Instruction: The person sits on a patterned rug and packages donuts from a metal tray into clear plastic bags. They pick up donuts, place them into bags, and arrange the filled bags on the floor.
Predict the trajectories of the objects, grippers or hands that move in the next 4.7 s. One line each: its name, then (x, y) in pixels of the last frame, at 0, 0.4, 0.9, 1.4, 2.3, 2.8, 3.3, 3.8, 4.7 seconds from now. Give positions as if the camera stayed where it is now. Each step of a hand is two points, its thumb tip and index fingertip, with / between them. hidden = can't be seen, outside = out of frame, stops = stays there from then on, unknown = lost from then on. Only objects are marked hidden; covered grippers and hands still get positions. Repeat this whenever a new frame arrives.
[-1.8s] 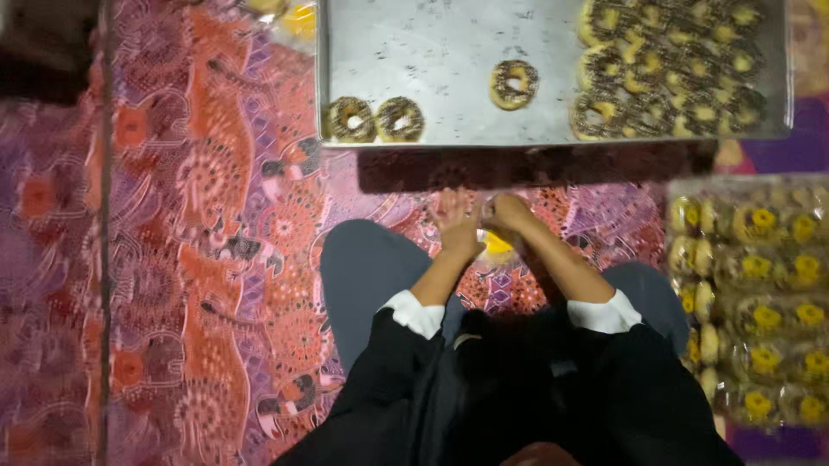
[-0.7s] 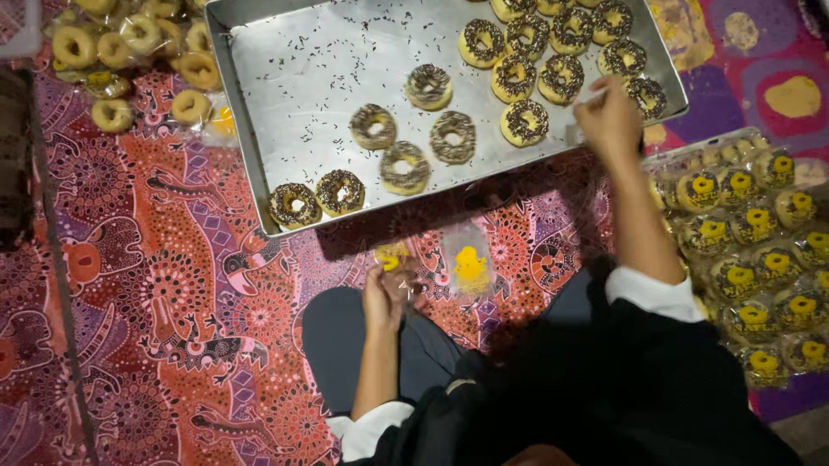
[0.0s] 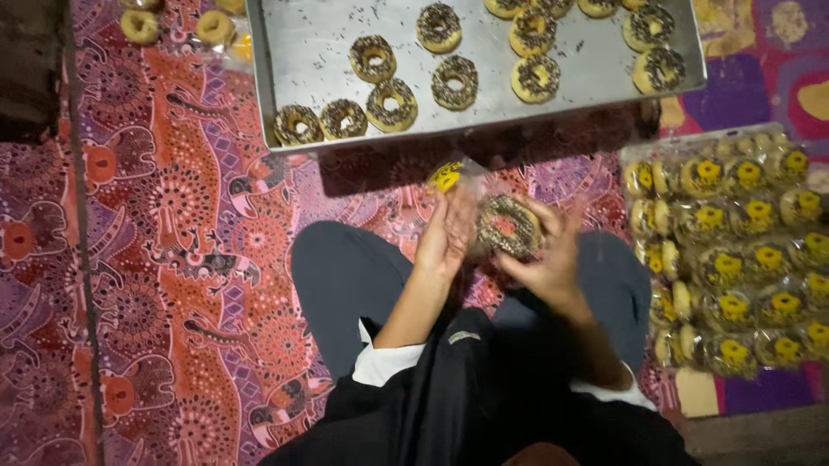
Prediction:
chocolate sprinkle donut: (508, 227) (518, 275) (482, 234) (499, 305) (393, 269) (507, 204) (555, 199) stops
chocolate sprinkle donut: (455, 82) (455, 82) (455, 82) (455, 82) (455, 82) (455, 82) (455, 82) (455, 82) (469, 231)
clear bag with yellow logo: (453, 184) (478, 246) (484, 236) (499, 298) (393, 269) (507, 204) (555, 199) stops
clear bag with yellow logo: hidden hidden hidden hidden hidden hidden hidden (405, 211) (461, 228)
left hand: (439, 197)/(461, 186) (481, 239)/(499, 233) (489, 242)/(507, 237) (486, 269)/(495, 263) (367, 281)/(366, 278) (446, 269)/(434, 240) (460, 242)/(448, 195) (386, 200)/(406, 193) (465, 234)/(461, 221)
right hand: (503, 250)/(587, 187) (511, 302)/(584, 235) (533, 282)/(564, 242) (518, 278)/(510, 257) (415, 260)/(409, 258) (514, 219)/(522, 211) (451, 212)/(458, 208) (474, 190)/(468, 171) (491, 274)/(541, 206)

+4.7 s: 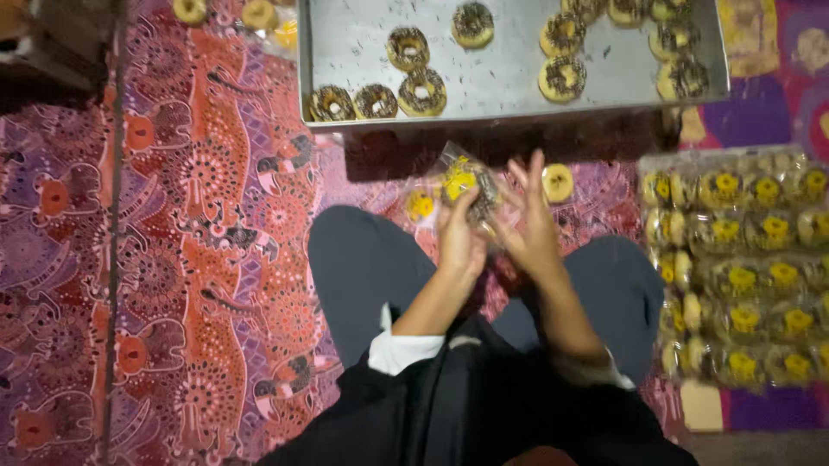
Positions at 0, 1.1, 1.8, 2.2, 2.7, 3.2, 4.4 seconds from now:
chocolate sprinkle donut: (471, 190) (512, 305) (379, 227) (490, 226) (576, 180) stops
clear bag with yellow logo: (464, 184) (510, 301) (378, 228) (489, 226) (576, 180) stops
clear bag with yellow logo: (420, 205) (420, 205) (420, 205) (420, 205) (467, 220) (537, 214) (475, 217)
left hand: (467, 192)/(464, 180) (510, 292)/(520, 286) (363, 266)/(363, 265) (433, 249)/(433, 237) (457, 204)/(451, 205) (491, 210)/(460, 184) (462, 194)/(458, 175)
right hand: (491, 224)/(543, 157) (565, 265)/(565, 250) (419, 251)/(417, 248) (514, 211)/(513, 204) (497, 198)/(509, 181) (534, 192)/(532, 186) (463, 231)/(466, 216)

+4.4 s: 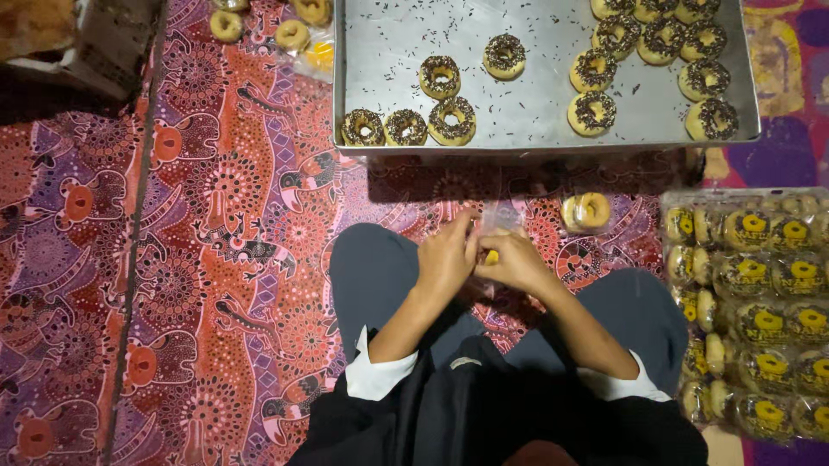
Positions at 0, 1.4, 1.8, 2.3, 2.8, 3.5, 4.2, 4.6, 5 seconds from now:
chocolate sprinkle donut: (451, 120) (462, 118) (492, 231) (526, 294) (577, 366) (513, 368) (467, 359) (452, 343) (361, 294)
clear bag with yellow logo: (490, 254) (392, 188) (463, 216) (521, 288) (571, 356) (511, 363) (467, 351) (452, 337) (361, 294)
left hand: (479, 231)/(475, 212) (383, 178)/(410, 164) (467, 214)/(473, 207) (508, 261)/(496, 248) (575, 363)/(582, 346) (516, 336)/(520, 323) (437, 303)/(440, 283) (421, 305)/(427, 297) (343, 312)/(347, 310)
right hand: (476, 267)/(480, 251) (463, 155)/(485, 71) (496, 258)/(553, 188) (542, 284)/(545, 269) (598, 356)/(608, 349) (569, 323)/(572, 296) (469, 357)/(464, 310) (463, 291)/(448, 306) (387, 290)/(387, 285)

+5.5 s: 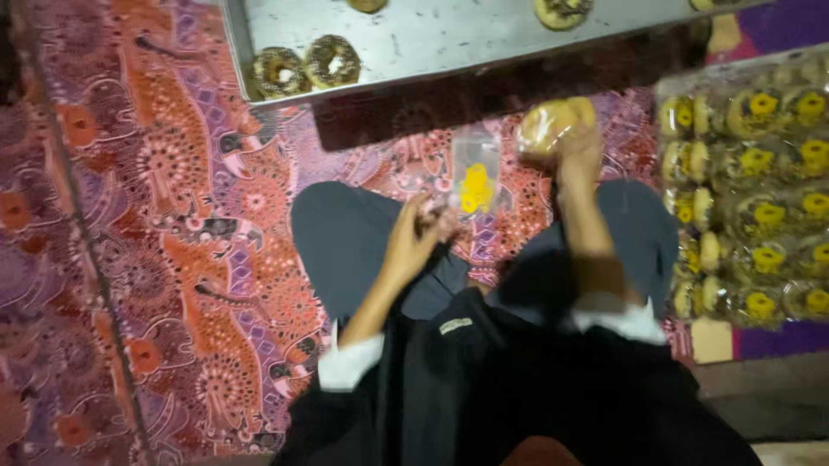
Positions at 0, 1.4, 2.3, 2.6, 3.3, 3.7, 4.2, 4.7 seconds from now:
chocolate sprinkle donut: (549, 129) (604, 119) stops
chocolate sprinkle donut: (367, 4) (367, 4) (367, 4) (367, 4) (367, 4) (403, 12) (491, 190) (532, 219)
clear bag with yellow logo: (549, 129) (604, 119) stops
clear bag with yellow logo: hidden (488, 227) (481, 301) (467, 288) (271, 167) (288, 137) (455, 191) (519, 224)
left hand: (439, 221)/(428, 198) (461, 178)/(471, 176) (468, 242)/(467, 236) (434, 225)/(441, 222) (287, 154)/(300, 137) (277, 138)/(303, 105) (447, 167)/(434, 132) (512, 195)/(504, 165)
right hand: (551, 140)/(561, 134) (489, 219)/(497, 204) (492, 244)/(484, 237) (488, 214)/(464, 238) (393, 84)/(403, 32) (409, 59)/outside (508, 220)/(605, 155) (541, 254)/(660, 216)

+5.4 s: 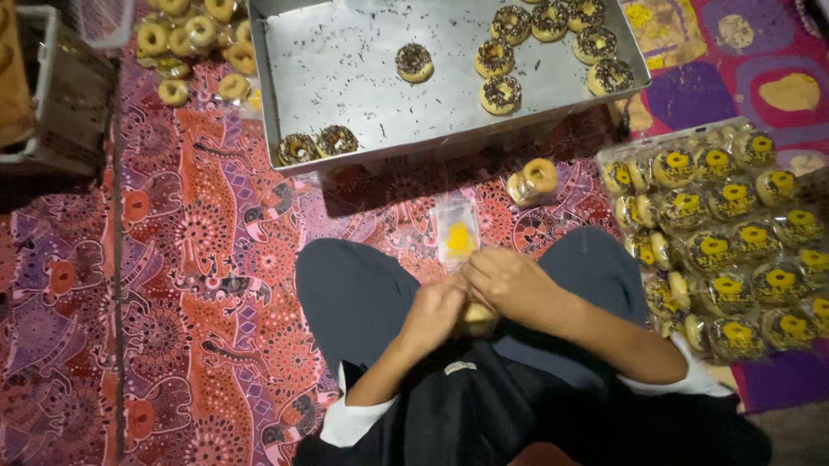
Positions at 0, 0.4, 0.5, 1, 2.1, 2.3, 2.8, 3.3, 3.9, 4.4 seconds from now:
chocolate sprinkle donut: (477, 312) (469, 318) (450, 307) (355, 317) (566, 201) stops
chocolate sprinkle donut: (337, 142) (337, 142) (337, 142) (337, 142) (337, 142) (337, 142) (317, 137) (422, 208) (438, 255) (419, 284)
clear bag with yellow logo: (477, 309) (470, 320) (451, 306) (355, 316) (566, 201) stops
clear bag with yellow logo: hidden hidden hidden hidden (313, 208) (296, 225) (316, 216) (385, 197) (423, 239) (402, 263)
left hand: (457, 283)/(465, 286) (452, 304)/(473, 295) (416, 279)/(447, 266) (350, 336)/(344, 331) (323, 212)/(338, 204) (304, 228)/(315, 219) (312, 220)/(329, 204) (390, 206)/(397, 192) (434, 245)/(426, 222) (428, 247)/(440, 249)
right hand: (478, 287)/(468, 268) (469, 331)/(461, 310) (439, 313)/(438, 305) (371, 308)/(380, 301) (378, 175)/(363, 141) (376, 147)/(344, 89) (342, 145)/(320, 90) (432, 234)/(471, 165) (446, 225)/(442, 218) (466, 242)/(460, 227)

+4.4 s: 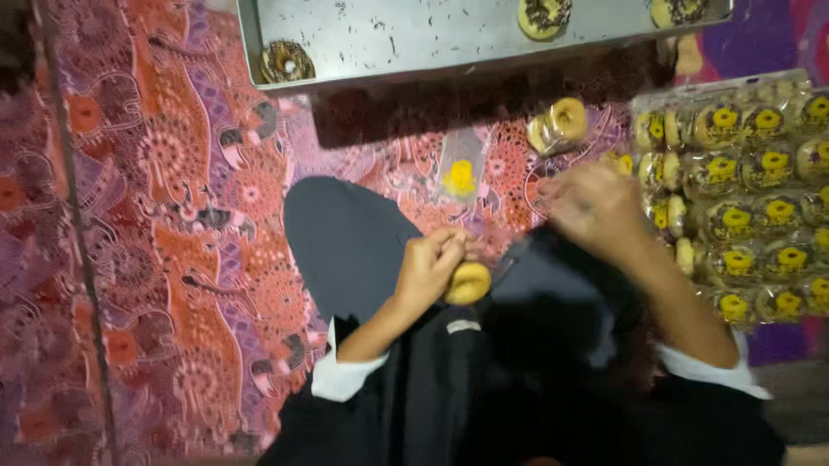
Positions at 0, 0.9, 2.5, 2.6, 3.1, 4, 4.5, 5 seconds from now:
chocolate sprinkle donut: (468, 282) (380, 218) (587, 164) stops
chocolate sprinkle donut: (286, 63) (286, 63) (286, 63) (286, 63) (384, 140) (516, 258) (502, 288) (476, 279)
clear bag with yellow logo: (468, 278) (383, 219) (587, 164) stops
clear bag with yellow logo: hidden hidden (314, 189) (299, 186) (366, 139) (516, 252) (502, 284) (476, 276)
left hand: (471, 226)/(482, 226) (342, 228)/(348, 227) (297, 179)/(314, 168) (273, 174)/(291, 162) (339, 139)/(356, 128) (509, 216)/(520, 209) (493, 251)/(501, 244) (466, 261)/(490, 260)
right hand: (518, 226)/(515, 208) (402, 192)/(398, 195) (371, 107)/(346, 69) (334, 88)/(288, 25) (400, 164)/(416, 76) (533, 222)/(531, 200) (514, 255)/(511, 234) (469, 291)/(460, 267)

